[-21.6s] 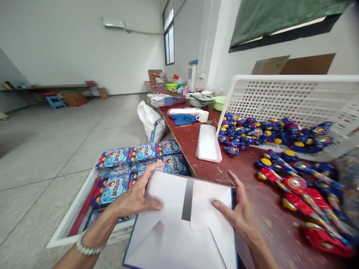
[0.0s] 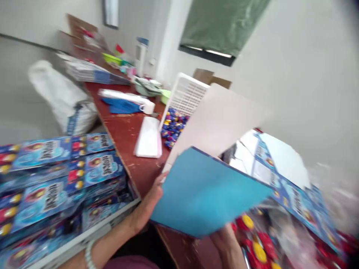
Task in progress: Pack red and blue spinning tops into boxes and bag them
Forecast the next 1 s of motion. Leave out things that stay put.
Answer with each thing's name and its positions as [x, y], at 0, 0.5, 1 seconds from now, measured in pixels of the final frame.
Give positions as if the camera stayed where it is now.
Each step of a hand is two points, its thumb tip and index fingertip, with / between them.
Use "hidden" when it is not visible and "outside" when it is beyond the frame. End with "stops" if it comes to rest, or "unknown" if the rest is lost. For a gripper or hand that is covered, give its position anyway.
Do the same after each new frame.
blue and white cardboard display box: [205, 188] [195, 179] [193, 181]
left hand: [163, 185]/[170, 175] [169, 179]/[171, 173] [171, 178]/[177, 177]

